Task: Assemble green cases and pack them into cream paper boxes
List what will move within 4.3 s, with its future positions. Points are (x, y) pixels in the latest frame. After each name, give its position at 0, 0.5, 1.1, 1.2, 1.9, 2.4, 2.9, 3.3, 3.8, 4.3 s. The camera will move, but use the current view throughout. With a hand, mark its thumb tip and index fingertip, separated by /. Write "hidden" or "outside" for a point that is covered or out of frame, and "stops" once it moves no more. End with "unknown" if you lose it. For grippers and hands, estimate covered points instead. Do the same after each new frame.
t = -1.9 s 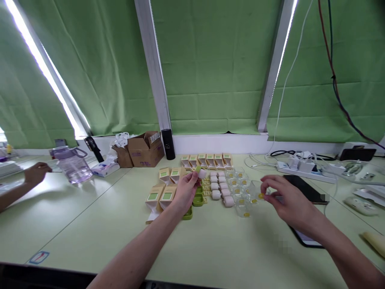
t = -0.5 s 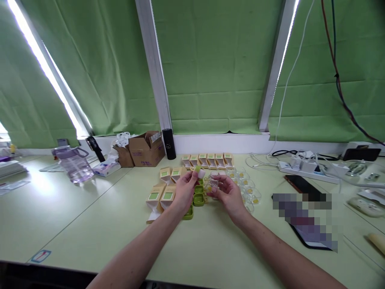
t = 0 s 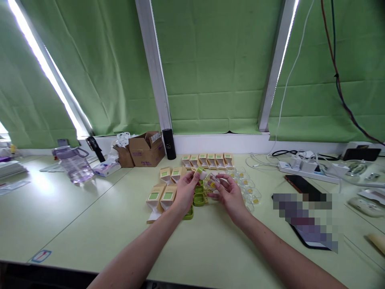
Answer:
green case lid with white insert: (200, 173) (204, 174) (206, 178) (206, 179) (207, 181) (209, 180) (211, 180) (214, 178) (216, 177) (212, 181)
left hand: (200, 172)/(202, 174) (204, 175)/(204, 176) (210, 180)/(208, 176) (211, 181)/(208, 175) (211, 184)/(207, 175) (210, 183)/(206, 174) (210, 185)/(208, 176) (207, 181)/(207, 174) (207, 179)/(206, 177) (213, 189)/(208, 172)
right hand: (215, 182)/(218, 178) (218, 183)/(218, 178) (214, 185)/(217, 178) (212, 186)/(216, 177) (209, 189)/(211, 176) (211, 187)/(213, 175) (213, 184)/(214, 177) (221, 179)/(219, 174) (224, 176)/(220, 173) (216, 185)/(223, 171)

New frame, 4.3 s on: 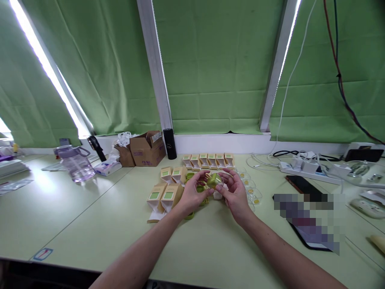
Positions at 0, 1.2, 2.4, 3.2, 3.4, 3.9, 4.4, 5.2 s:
green case lid with white insert: (213, 181) (216, 206) stops
clear plastic case body: (218, 185) (216, 214) stops
cream paper box: (186, 161) (186, 161) (186, 161) (187, 158) (187, 158) (183, 154) (210, 152) (219, 163)
left hand: (214, 189)/(209, 172) (218, 222)/(219, 205) (192, 174)/(194, 173) unknown
right hand: (217, 185)/(224, 171) (227, 177)/(226, 173) (228, 176)/(224, 176) (227, 176)/(223, 175) (227, 177)/(223, 175) (227, 176)/(223, 175) (220, 175)/(221, 168) (229, 171)/(231, 165)

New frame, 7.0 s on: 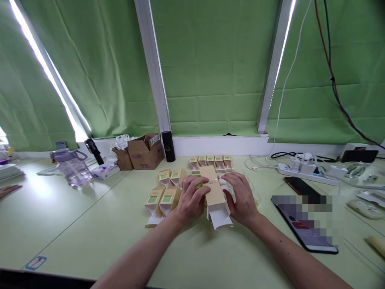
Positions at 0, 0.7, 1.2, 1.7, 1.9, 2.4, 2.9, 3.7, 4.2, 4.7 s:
cream paper box: (214, 191) (208, 172) (213, 176) (214, 179) (214, 178) (213, 178) (214, 179) (218, 180) (214, 180) (212, 178)
left hand: (204, 191)/(209, 191) (207, 183)/(207, 171) (207, 181)/(203, 171) (211, 192)/(210, 176) (211, 190)/(210, 177) (209, 187)/(209, 175) (210, 188)/(210, 178) (218, 205)/(213, 173) unknown

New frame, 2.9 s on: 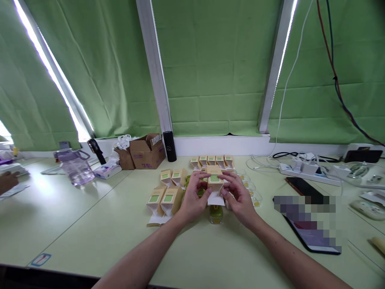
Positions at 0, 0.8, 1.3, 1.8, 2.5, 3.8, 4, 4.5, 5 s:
cream paper box: (215, 178) (219, 179) (215, 179) (213, 177) (214, 177) (212, 177) (213, 175) (215, 167) (204, 173)
left hand: (211, 188)/(211, 177) (219, 204)/(214, 173) unknown
right hand: (222, 189)/(219, 178) (224, 185)/(223, 175) (224, 188)/(218, 178) (222, 192)/(217, 180) (220, 192)/(217, 180) (222, 189)/(217, 181) (223, 188)/(217, 178) (219, 193)/(214, 178) (219, 199)/(212, 182)

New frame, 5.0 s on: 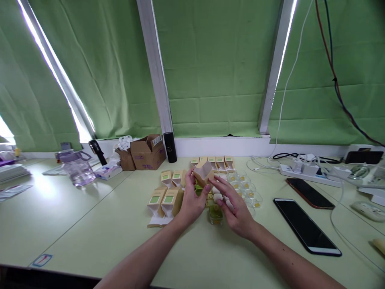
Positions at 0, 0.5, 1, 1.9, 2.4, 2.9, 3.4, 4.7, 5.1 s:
green case lid with white insert: (215, 211) (215, 211) (227, 219) (230, 178) (233, 178) (228, 186) (228, 185) (217, 198) (215, 205)
clear plastic case body: (216, 220) (215, 220) (225, 229) (227, 185) (230, 185) (225, 193) (224, 191) (215, 206) (214, 213)
cream paper box: (204, 174) (204, 179) (211, 200) (215, 213) (215, 213) (215, 213) (215, 215) (215, 218) (215, 219)
left hand: (208, 184)/(196, 169) (206, 184)/(199, 171) (209, 205)/(205, 188) (206, 212)/(208, 205) (205, 201)/(211, 196) (208, 199)/(210, 190) (201, 205)/(208, 188) (199, 208)/(209, 188) (200, 208)/(209, 189)
right hand: (220, 200)/(212, 183) (220, 218)/(217, 209) (233, 229)/(229, 220) (229, 182)/(231, 177) (234, 184)/(236, 177) (230, 193)/(229, 182) (229, 192)/(228, 184) (222, 207)/(216, 195) (222, 214)/(215, 205)

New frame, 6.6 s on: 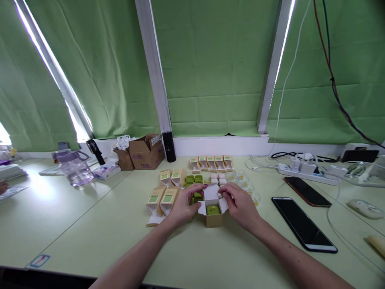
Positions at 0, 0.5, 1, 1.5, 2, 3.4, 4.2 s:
left hand: (199, 206)/(207, 188) (200, 202)/(207, 188) (205, 203)/(206, 189) (207, 204)/(205, 191) (207, 205)/(205, 192) (203, 206)/(206, 202) (204, 211)/(206, 213)
right hand: (225, 194)/(220, 197) (227, 193)/(222, 192) (221, 196)/(220, 189) (217, 199)/(217, 189) (215, 204)/(216, 188) (220, 206)/(218, 206) (222, 212)/(221, 215)

